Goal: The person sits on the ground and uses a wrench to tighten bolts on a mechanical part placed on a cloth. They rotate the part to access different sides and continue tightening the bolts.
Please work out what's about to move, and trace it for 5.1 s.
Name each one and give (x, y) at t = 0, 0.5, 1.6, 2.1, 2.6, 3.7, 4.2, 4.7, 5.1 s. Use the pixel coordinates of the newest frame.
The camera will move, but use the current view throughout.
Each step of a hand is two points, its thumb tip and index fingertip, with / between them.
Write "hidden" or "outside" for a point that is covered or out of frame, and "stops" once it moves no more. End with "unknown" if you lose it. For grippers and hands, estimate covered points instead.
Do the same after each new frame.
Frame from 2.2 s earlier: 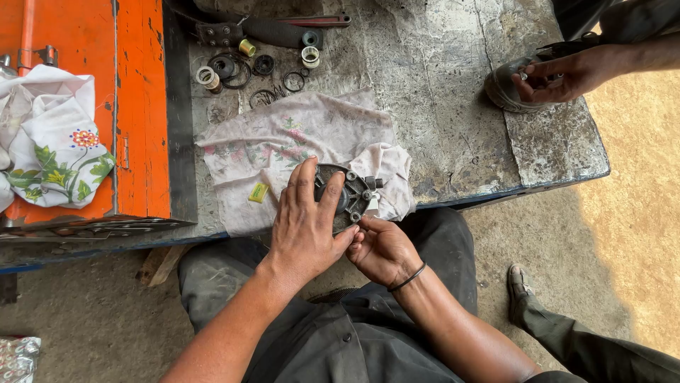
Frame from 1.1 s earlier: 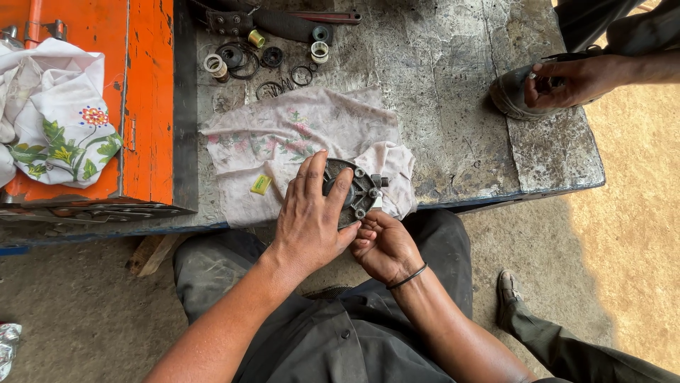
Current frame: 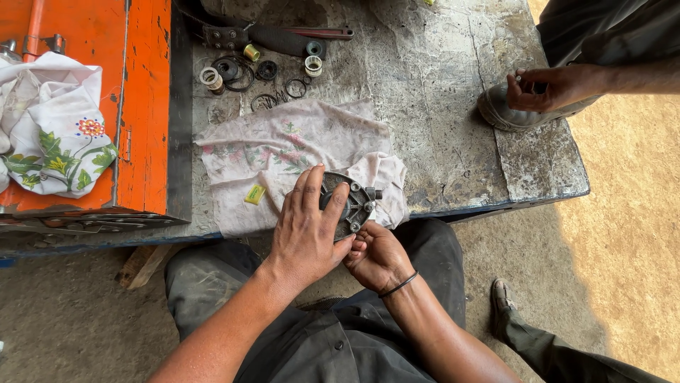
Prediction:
round metal housing with black rubber boot: (341, 204) (337, 200) (332, 188) (330, 186) (328, 184) (331, 191) (328, 190) stops
left hand: (352, 236)/(343, 183) (349, 229)/(336, 175) (343, 221)/(328, 162) (346, 215)/(323, 161) stops
right hand: (361, 221)/(361, 228) (362, 226)/(357, 227) (345, 220)/(343, 212) (343, 217)/(349, 205) (348, 215)/(350, 202) (341, 217)/(344, 212) (344, 221)/(342, 206) (341, 214)/(345, 207) (339, 216)/(342, 197)

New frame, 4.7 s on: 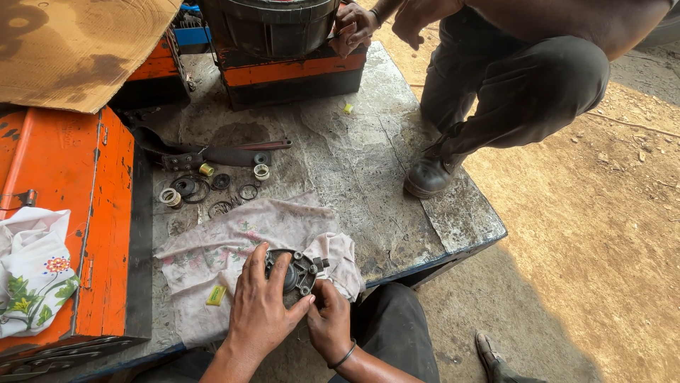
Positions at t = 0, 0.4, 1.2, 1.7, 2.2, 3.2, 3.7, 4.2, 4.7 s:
round metal housing with black rubber boot: (290, 276) (289, 273) (285, 274) (284, 274) (302, 277) (304, 274) (304, 280) stops
left hand: (307, 299)/(284, 249) (308, 295)/(282, 248) (302, 298)/(280, 248) (303, 297)/(281, 247) (317, 303)/(294, 254) (315, 312)/(300, 254) (315, 316)/(299, 258) stops
right hand: (308, 297)/(310, 289) (306, 300)/(305, 280) (300, 301)/(302, 290) (301, 300)/(298, 293) (322, 304)/(319, 289) (323, 299)/(322, 287) (320, 305)/(316, 290) stops

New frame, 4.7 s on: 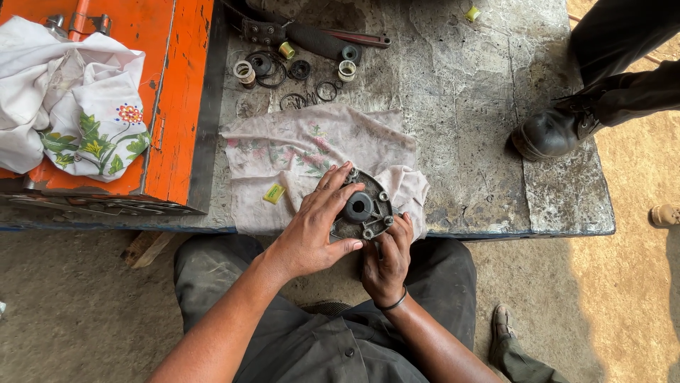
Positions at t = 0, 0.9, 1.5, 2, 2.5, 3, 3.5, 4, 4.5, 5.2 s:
round metal housing with black rubber boot: (359, 209) (359, 206) (358, 201) (355, 192) (352, 184) (347, 177) (342, 173) (342, 177) (338, 179) (343, 189)
left hand: (360, 247)/(362, 185) (363, 245)/(363, 182) (361, 238)/(360, 177) (363, 225)/(350, 165) (365, 214)/(339, 158) (363, 200)/(336, 154) (364, 191)/(325, 147) (367, 209)/(324, 152) (345, 210)/(320, 158) (363, 233)/(327, 177)
right hand: (366, 239)/(368, 228) (363, 235)/(377, 232) (364, 233)/(371, 220) (362, 221)/(374, 210) (363, 213)/(378, 202) (362, 201)/(373, 189) (363, 194)/(371, 183) (364, 196)/(373, 184) (361, 194)/(372, 182) (368, 199)/(371, 188)

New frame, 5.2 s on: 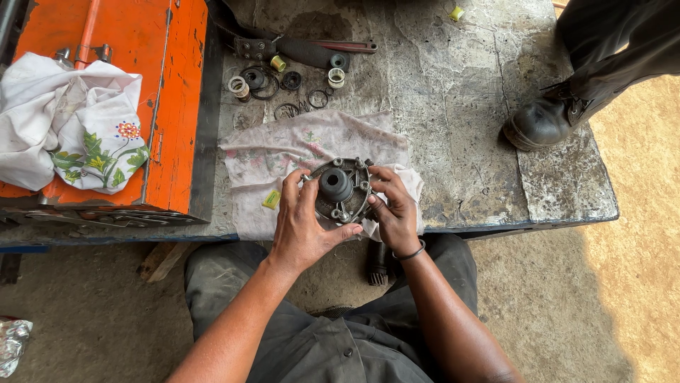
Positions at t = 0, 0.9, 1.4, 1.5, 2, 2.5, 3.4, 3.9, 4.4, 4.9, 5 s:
left hand: (360, 232)/(323, 180) (366, 245)/(333, 160) (371, 237)/(336, 161) (371, 237)/(337, 162) (371, 233)/(336, 162) (368, 225)/(330, 161) (368, 222)/(330, 163) (365, 220)/(322, 156) (337, 211)/(319, 154) (342, 216)/(323, 161) (343, 216)/(323, 163)
right hand: (365, 200)/(367, 188) (365, 195)/(365, 182) (366, 196)/(369, 181) (365, 193)/(368, 182) (365, 190)/(360, 179) (508, 64)/(479, 58) outside (407, 174)/(399, 180) (362, 220)/(354, 213) (361, 227)/(360, 218) (361, 229)/(360, 216)

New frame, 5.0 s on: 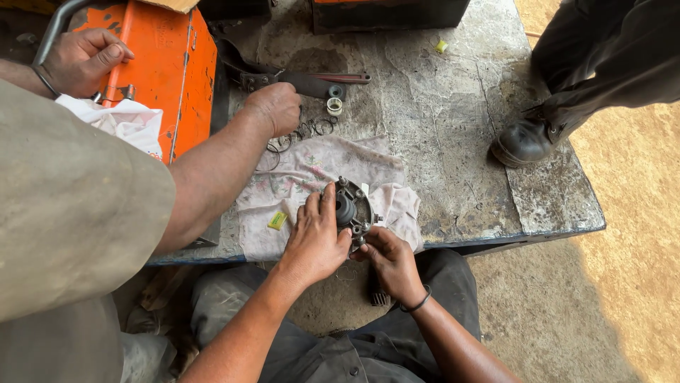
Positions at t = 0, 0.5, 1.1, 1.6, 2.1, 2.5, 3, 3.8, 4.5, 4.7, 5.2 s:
round metal housing with black rubber boot: (346, 213) (352, 214) (356, 217) (361, 219) (360, 221) (363, 222) (361, 222) (359, 222) (359, 220) (362, 219) (366, 216)
left hand: (346, 234)/(325, 183) (351, 239)/(331, 189) (358, 243)/(337, 193) (366, 244)/(344, 194) (364, 247)/(342, 197) (368, 247)/(346, 198) (365, 247)/(343, 198) (364, 249)/(341, 199) (364, 246)/(340, 196) (368, 246)/(344, 196) (374, 244)/(339, 189)
right hand: (364, 246)/(362, 233) (365, 246)/(367, 234) (367, 248)/(372, 233) (379, 249)/(377, 236) (368, 251)/(374, 244) (376, 252)/(380, 241) (369, 252)/(374, 239) (372, 253)/(374, 238) (370, 251)/(375, 235) (375, 246)/(383, 233) (377, 243)/(383, 232)

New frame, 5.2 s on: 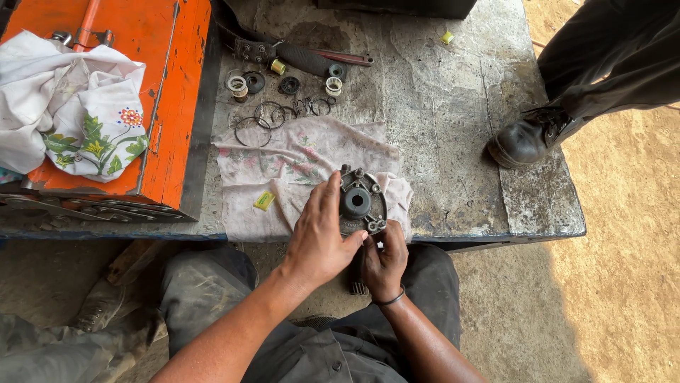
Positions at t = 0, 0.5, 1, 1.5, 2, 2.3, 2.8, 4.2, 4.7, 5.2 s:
round metal housing with black rubber boot: (357, 204) (366, 194) (359, 192) (358, 191) (360, 191) (357, 189) (358, 188) (354, 190) stops
left hand: (363, 233)/(331, 173) (372, 221)/(343, 170) (365, 218)/(335, 167) (364, 215)/(336, 164) (365, 216)/(334, 167) (361, 212)/(331, 165) (363, 211)/(333, 163) (356, 217)/(329, 168) (357, 214)/(329, 166) (355, 211)/(327, 164)
right hand: (365, 233)/(372, 222) (370, 222)/(382, 208) (366, 220)/(376, 208) (369, 222)/(377, 206) (369, 220)/(376, 209) (367, 218)/(374, 209) (365, 217)/(379, 203) (357, 221)/(372, 210) (360, 218)/(371, 209) (362, 215)/(372, 208)

